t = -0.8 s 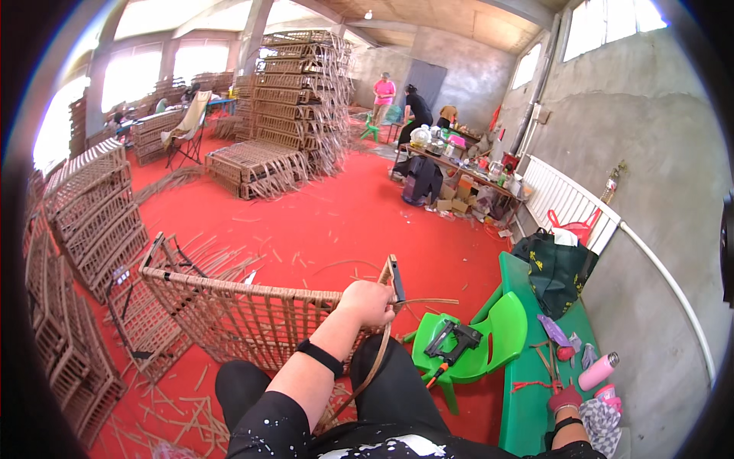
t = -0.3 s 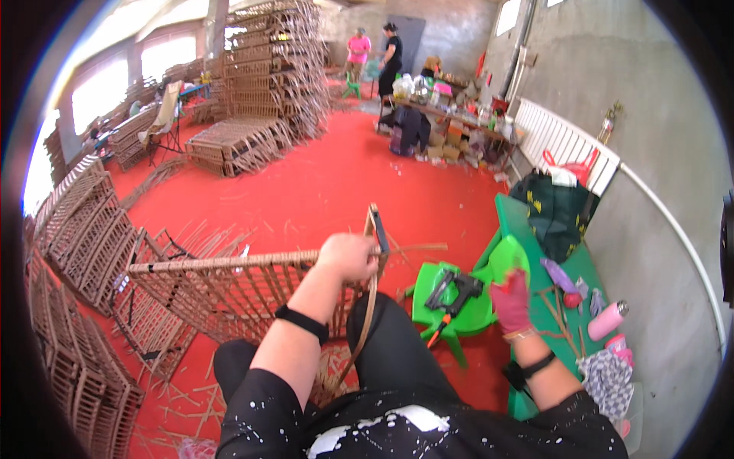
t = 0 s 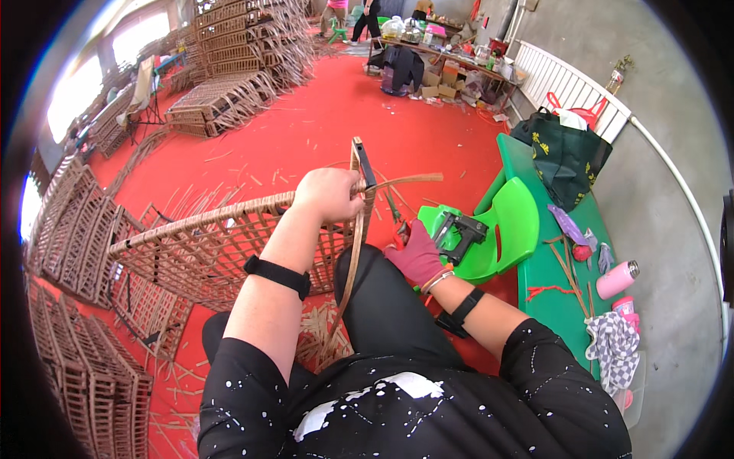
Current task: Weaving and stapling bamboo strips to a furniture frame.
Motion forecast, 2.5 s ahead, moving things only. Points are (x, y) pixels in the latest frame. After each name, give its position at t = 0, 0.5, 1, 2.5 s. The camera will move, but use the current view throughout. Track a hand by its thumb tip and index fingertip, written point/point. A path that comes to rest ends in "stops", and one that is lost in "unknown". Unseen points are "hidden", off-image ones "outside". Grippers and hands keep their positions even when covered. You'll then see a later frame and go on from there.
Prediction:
red-handled scissors: (398, 220) (381, 213) (381, 215) (482, 235)
woven bamboo furniture frame: (235, 247) (238, 232) (234, 237) (228, 251)
right hand: (385, 251)/(406, 230) (363, 239)/(385, 220) (362, 240)/(384, 221) (470, 246)/(482, 225)

